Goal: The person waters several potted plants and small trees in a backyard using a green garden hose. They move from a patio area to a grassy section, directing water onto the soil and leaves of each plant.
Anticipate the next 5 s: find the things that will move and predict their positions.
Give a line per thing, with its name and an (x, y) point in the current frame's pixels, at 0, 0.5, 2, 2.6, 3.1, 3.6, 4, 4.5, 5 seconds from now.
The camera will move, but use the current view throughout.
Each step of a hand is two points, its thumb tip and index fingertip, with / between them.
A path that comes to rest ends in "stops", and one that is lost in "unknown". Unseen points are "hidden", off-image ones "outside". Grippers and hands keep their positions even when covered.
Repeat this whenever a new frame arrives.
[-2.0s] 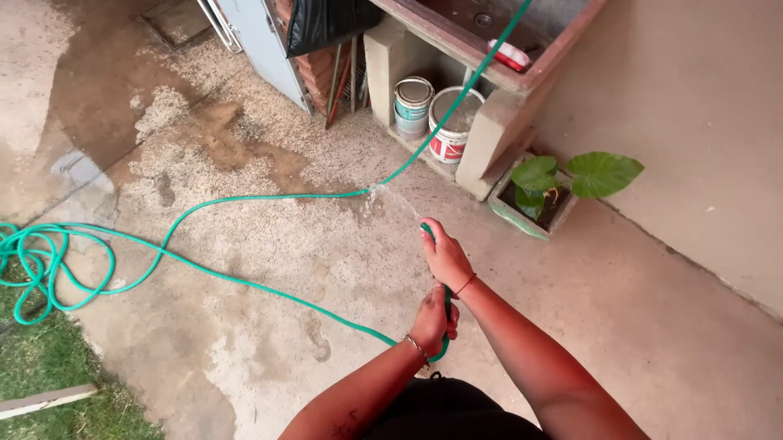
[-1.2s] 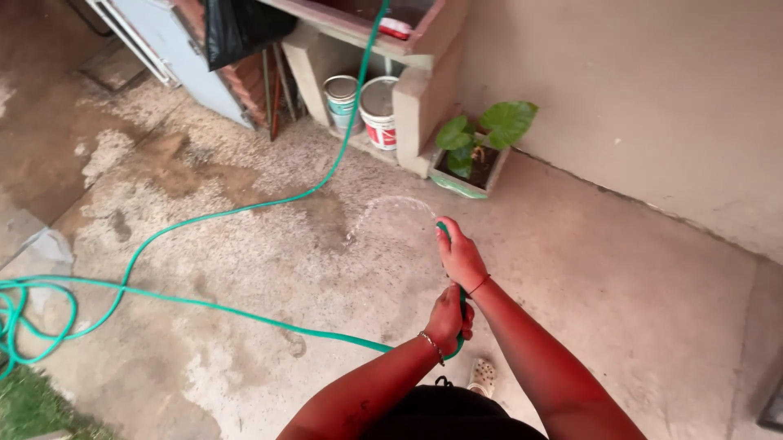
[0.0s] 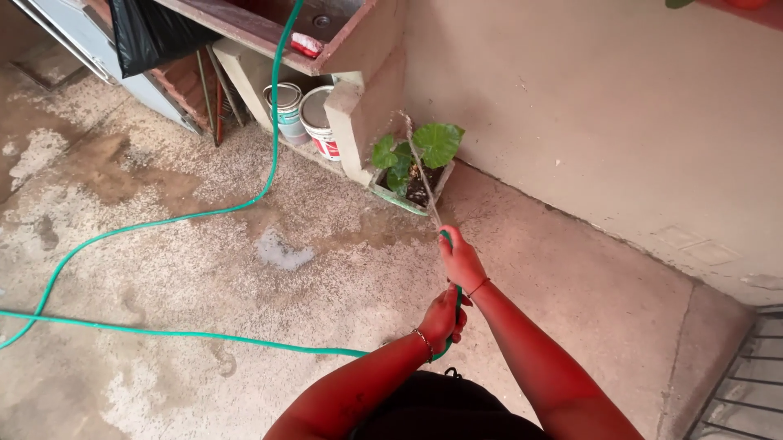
green garden hose: (459, 301) (445, 280) (436, 250) (434, 255) (422, 252) (421, 247) (438, 243) (468, 246) (462, 250)
left hand: (450, 285)/(468, 303) (438, 267)/(455, 285) (428, 239)/(441, 260) (426, 245)/(439, 267) (412, 246)/(427, 266) (411, 241)/(425, 263) (430, 237)/(442, 260) (461, 242)/(473, 262) (455, 244)/(468, 263)
right hand: (440, 238)/(438, 230) (427, 223)/(425, 217) (424, 200)/(423, 197) (425, 202)/(423, 199) (413, 201)/(411, 197) (415, 198)/(413, 194) (439, 193)/(438, 188) (460, 200)/(459, 198) (458, 204)/(456, 201)

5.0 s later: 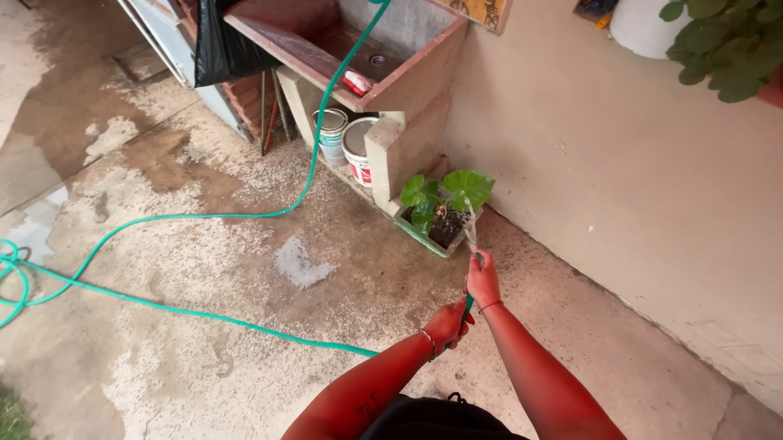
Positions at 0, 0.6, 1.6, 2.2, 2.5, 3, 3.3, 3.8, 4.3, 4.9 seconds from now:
green garden hose: (469, 304) (449, 301) (469, 303) (487, 299) (467, 294) (440, 280) (433, 276) (442, 272) (462, 285) (442, 287)
left hand: (461, 297)/(471, 320) (442, 298)/(456, 318) (463, 297)/(476, 318) (481, 295)/(494, 316) (461, 291)/(476, 310) (434, 276)/(447, 296) (427, 270)/(438, 291) (437, 266)/(447, 287) (454, 278)/(463, 301) (434, 282)/(445, 303)
right hand: (472, 257)/(472, 252) (444, 252)/(443, 246) (472, 250)/(471, 244) (486, 248)/(485, 242) (462, 244)/(461, 238) (441, 231)/(441, 225) (435, 227)/(436, 222) (454, 224)/(457, 219) (476, 242)/(478, 240) (442, 239)/(443, 237)

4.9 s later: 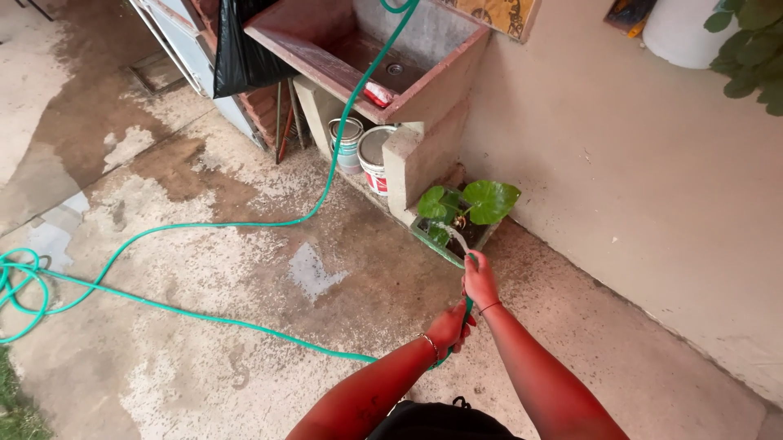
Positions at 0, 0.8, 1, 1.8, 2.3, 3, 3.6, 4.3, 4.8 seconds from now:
green garden hose: (469, 306) (472, 306) (478, 308) (654, 359) (729, 381) (666, 314) (658, 301) (719, 244) (706, 218)
left hand: (461, 302)/(473, 323) (465, 301)/(477, 324) (471, 302)/(483, 326) (640, 338)/(656, 366) (714, 362)/(735, 391) (657, 293)/(667, 327) (646, 284)/(656, 315) (712, 222)/(708, 262) (696, 191)/(698, 232)
right hand: (467, 256)/(467, 253) (473, 250)/(470, 249) (471, 253)/(474, 244) (656, 281)/(647, 269) (718, 299)/(707, 283) (710, 240)/(701, 228) (706, 229)/(704, 215) outside/(781, 160) (763, 130)/(752, 118)

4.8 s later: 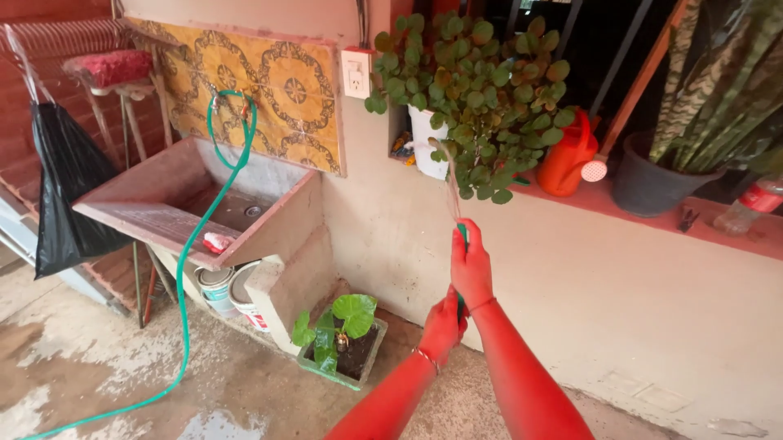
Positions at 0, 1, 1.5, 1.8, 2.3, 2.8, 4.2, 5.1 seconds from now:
green garden hose: (460, 306) (423, 268) (458, 260) (480, 268) (497, 294) (502, 328) (551, 277) (547, 355)
left hand: (449, 285)/(463, 318) (411, 253)/(432, 278) (449, 241)/(465, 273) (467, 249)/(487, 280) (486, 278)/(506, 311) (493, 311)/(509, 344) (543, 263)/(556, 295) (535, 343)/(556, 368)
right hand: (459, 234)/(456, 225) (408, 199)/(407, 190) (469, 186)/(469, 176) (481, 193)/(478, 185) (493, 227)/(488, 218) (502, 262)/(499, 255) (565, 211)/(565, 200) (520, 296)/(513, 289)

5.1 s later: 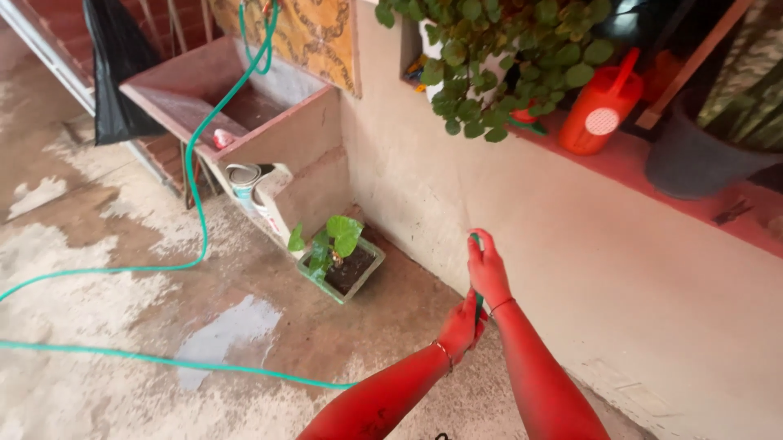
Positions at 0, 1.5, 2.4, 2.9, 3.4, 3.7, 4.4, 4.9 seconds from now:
green garden hose: (478, 304) (380, 411) outside outside outside (745, 439) (772, 431) (762, 393)
left hand: (471, 290)/(486, 319) (367, 396)/(386, 428) outside outside (714, 437)/outside (721, 395)/outside (737, 382)/(750, 434) (742, 357)/(748, 402)
right hand: (470, 240)/(469, 233) (361, 344)/(362, 335) (539, 391)/(533, 373) (753, 422)/(738, 397) (754, 383)/(742, 361) outside outside outside

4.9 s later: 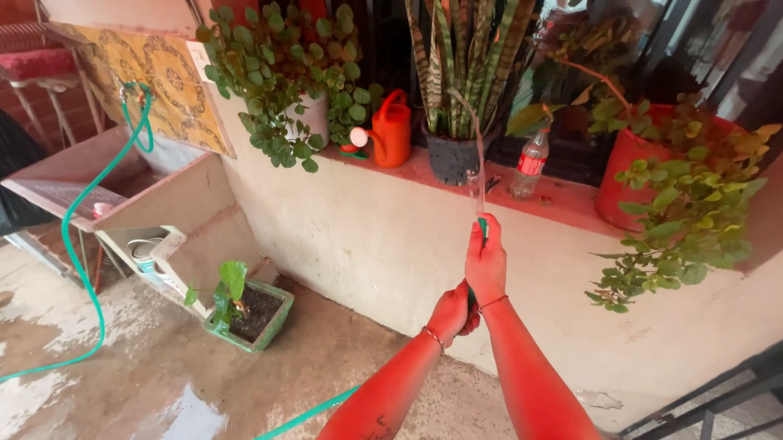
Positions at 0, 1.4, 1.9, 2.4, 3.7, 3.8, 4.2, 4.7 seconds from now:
green garden hose: (471, 298) (458, 293) (474, 339) (526, 373) (665, 364) (667, 372) (645, 417) outside
left hand: (469, 280)/(479, 312) (454, 272)/(462, 304) (465, 317)/(474, 354) (519, 346)/(530, 384) (654, 329)/(668, 380) (654, 343)/(670, 391) (631, 384)/(648, 431) (621, 416)/outside
right hand: (476, 227)/(477, 218) (458, 222)/(459, 210) (478, 279)/(475, 271) (544, 303)/(547, 293) (695, 277)/(694, 267) (687, 290)/(686, 279) (664, 340)/(664, 330) (643, 369)/(641, 359)

